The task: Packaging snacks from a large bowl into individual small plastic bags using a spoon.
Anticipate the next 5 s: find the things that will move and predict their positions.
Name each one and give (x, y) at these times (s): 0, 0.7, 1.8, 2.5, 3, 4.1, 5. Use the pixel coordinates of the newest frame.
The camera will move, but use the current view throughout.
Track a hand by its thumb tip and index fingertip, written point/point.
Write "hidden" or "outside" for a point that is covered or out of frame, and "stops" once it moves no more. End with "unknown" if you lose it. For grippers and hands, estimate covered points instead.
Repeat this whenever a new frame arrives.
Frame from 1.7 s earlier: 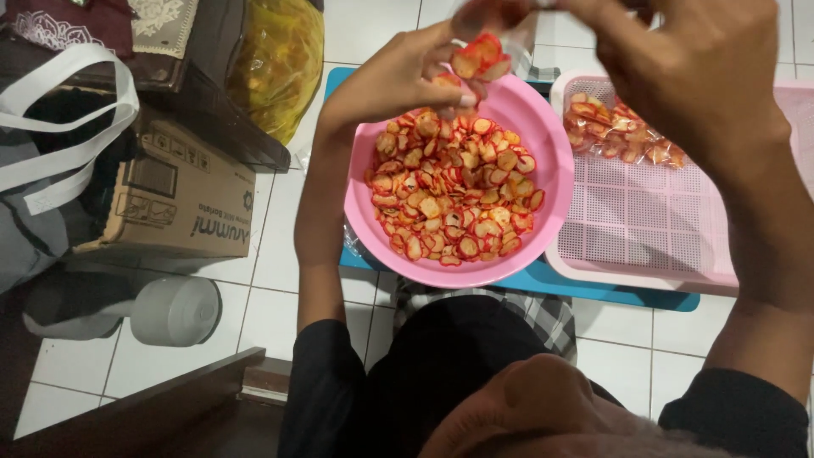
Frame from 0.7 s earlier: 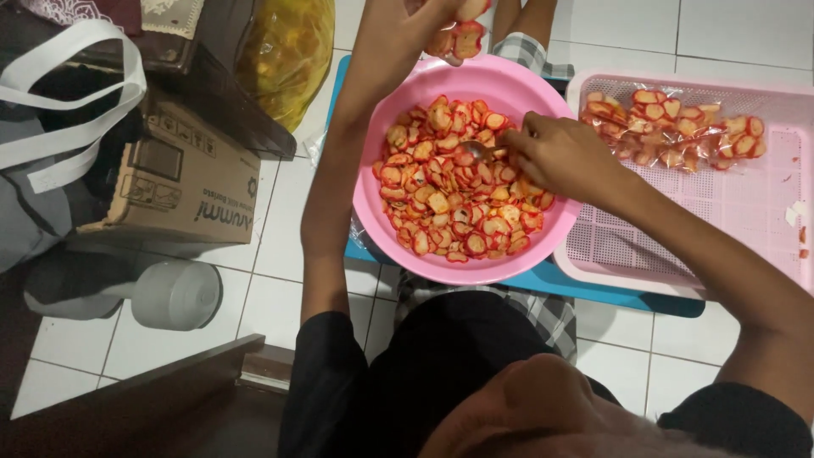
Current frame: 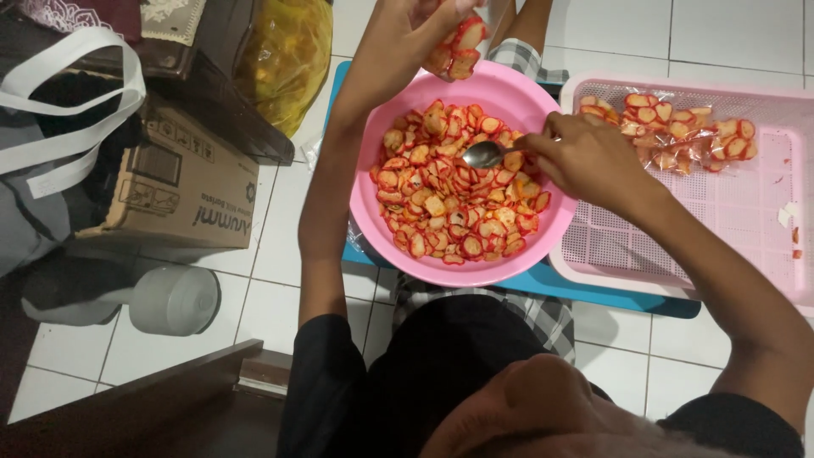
metal spoon: (511, 151) (506, 151) (501, 151) (544, 124) (617, 1) outside outside
small clear plastic bag of red-edged crackers: (458, 41) (457, 37) (455, 42) (465, 29) (484, 69) (483, 45) (478, 38)
left hand: (464, 12)/(477, 4) outside/(456, 22) (459, 19)/(462, 24) (476, 65)/(475, 3) (477, 123)/(505, 38) (479, 92)/(495, 12) (478, 89)/(493, 22)
right hand: (534, 155)/(528, 140) (526, 161)/(524, 147) (521, 157)/(513, 146) (589, 120)/(563, 116) outside outside outside

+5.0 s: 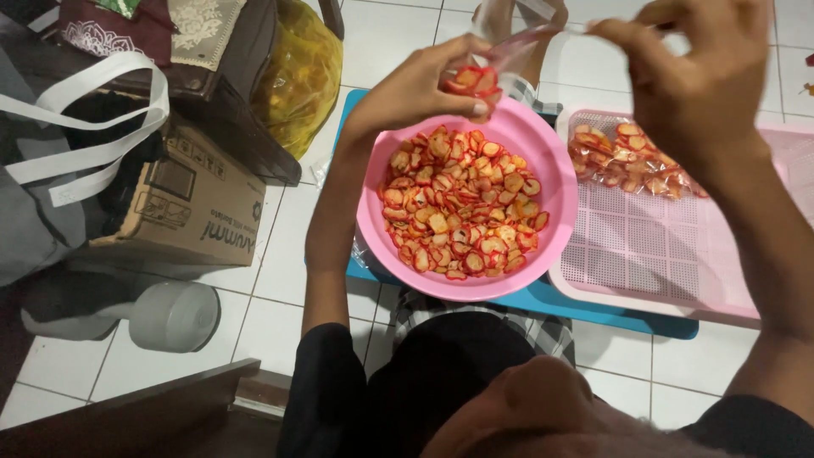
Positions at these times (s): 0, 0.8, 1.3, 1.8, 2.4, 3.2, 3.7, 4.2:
metal spoon: (566, 28) (505, 140) (503, 150) (539, 137) (500, 153) (536, 134) (586, 17) (614, 34)
small clear plastic bag of red-edged crackers: (481, 70) (441, 47) (447, 46) (450, 55) (443, 57) (446, 56) (475, 95) (462, 63)
left hand: (481, 115)/(495, 57) (458, 61)/(453, 36) (465, 72)/(445, 29) (463, 88)/(464, 22) (462, 78)/(441, 53) (461, 93)/(460, 20) (477, 132)/(497, 68) (471, 92)/(473, 27)
right hand: (623, 17)/(604, 23) (520, 165)/(513, 133) (528, 163)/(512, 142) (579, 153)/(560, 132) (515, 161)/(508, 143) (564, 139)/(554, 123) (628, 18)/(631, 5) (658, 36)/(653, 28)

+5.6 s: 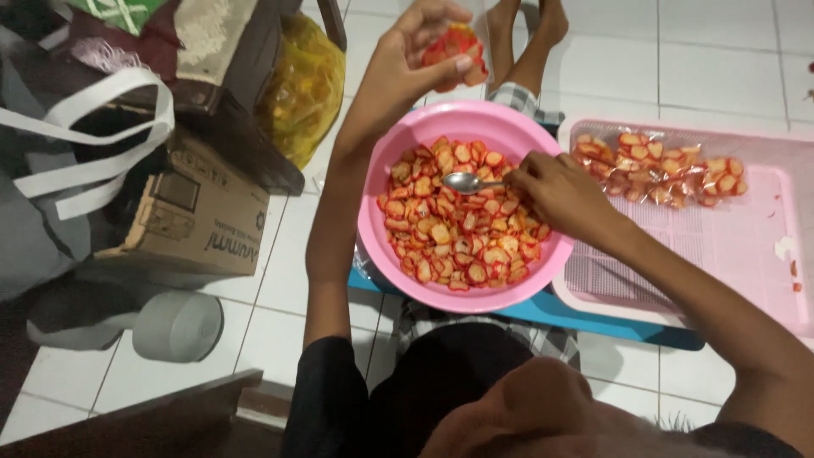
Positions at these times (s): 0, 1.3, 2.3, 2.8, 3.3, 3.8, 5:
small clear plastic bag of red-edged crackers: (455, 48) (451, 59) (455, 53) (440, 40) (442, 43) (452, 49) (457, 54)
left hand: (467, 70)/(462, 20) (464, 73)/(464, 37) (467, 73)/(461, 16) (452, 60)/(443, 6) (454, 61)/(445, 4) (467, 69)/(460, 12) (471, 73)/(465, 15)

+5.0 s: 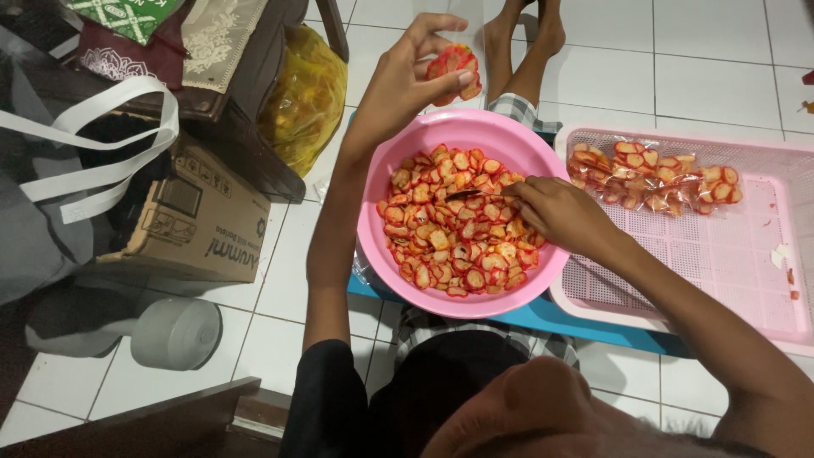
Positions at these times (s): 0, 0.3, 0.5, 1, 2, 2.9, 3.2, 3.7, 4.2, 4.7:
metal spoon: (486, 192) (488, 193) (487, 194) (488, 193) (488, 193) (487, 193) (487, 194) (485, 195) (486, 191) (490, 175)
left hand: (469, 82)/(461, 26) (471, 84)/(462, 25) (470, 84)/(463, 27) (469, 85)/(462, 28) (471, 86)/(466, 30) (467, 86)/(461, 32) (467, 87)/(461, 33) (467, 93)/(464, 35) (467, 92)/(457, 56) (470, 95)/(452, 56)
right hand: (521, 207)/(512, 194) (521, 207)/(512, 192) (521, 207)/(512, 192) (520, 207)/(511, 191) (520, 206)/(512, 192) (520, 205)/(512, 190) (521, 206)/(511, 190) (518, 206)/(510, 192) (525, 206)/(513, 183) (504, 153)/(494, 134)

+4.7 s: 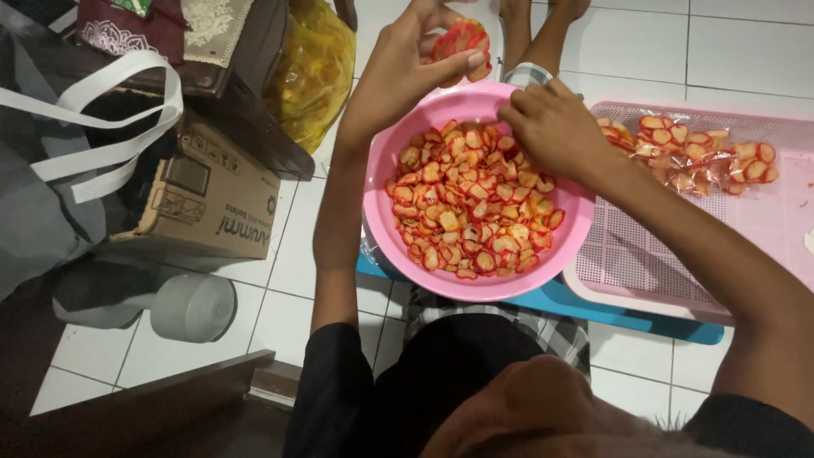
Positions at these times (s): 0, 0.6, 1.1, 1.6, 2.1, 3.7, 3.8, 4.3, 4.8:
metal spoon: (499, 153) (504, 133) (519, 139) (525, 160) (538, 146) outside outside outside (506, 160)
small clear plastic bag of red-edged crackers: (462, 43) (459, 45) (466, 45) (464, 45) (462, 46) (476, 63) (477, 62) (468, 47) (459, 31)
left hand: (478, 63)/(459, 20) (477, 65)/(457, 33) (484, 70)/(476, 7) (480, 72)/(474, 3) (480, 72)/(473, 1) (485, 106)/(492, 38) (485, 106)/(492, 40) (482, 91)/(472, 46) (475, 74)/(473, 8)
right hand: (515, 129)/(504, 108) (526, 133)/(528, 122) (545, 132)/(544, 130) (552, 152)/(548, 151) (573, 140)/(568, 137) outside unknown

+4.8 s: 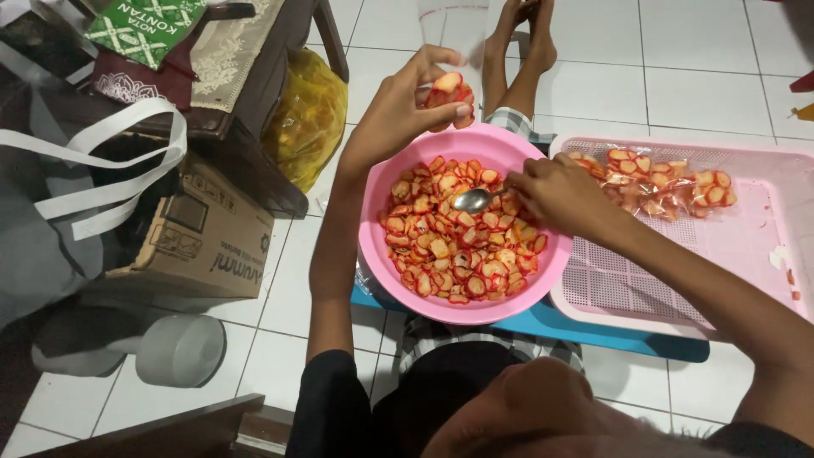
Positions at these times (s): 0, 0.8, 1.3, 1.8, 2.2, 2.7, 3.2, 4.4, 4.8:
small clear plastic bag of red-edged crackers: (450, 81) (449, 83) (448, 94) (453, 93) (454, 92) (455, 90) (461, 86) (463, 90) (469, 98)
left hand: (465, 116)/(461, 63) (466, 113)/(458, 49) (464, 115)/(462, 66) (457, 93)/(463, 86) (452, 89)/(459, 77) (449, 75)/(464, 66) (458, 92)/(463, 66) (447, 77)/(457, 67) (445, 80)/(457, 60)
right hand: (518, 194)/(513, 178) (469, 72)/(471, 47) (461, 82)/(463, 84) (467, 81)/(466, 83) (469, 76)/(468, 80) (472, 75)/(477, 74) (477, 73)/(481, 69) (478, 77)/(479, 63) (488, 72)/(479, 70)

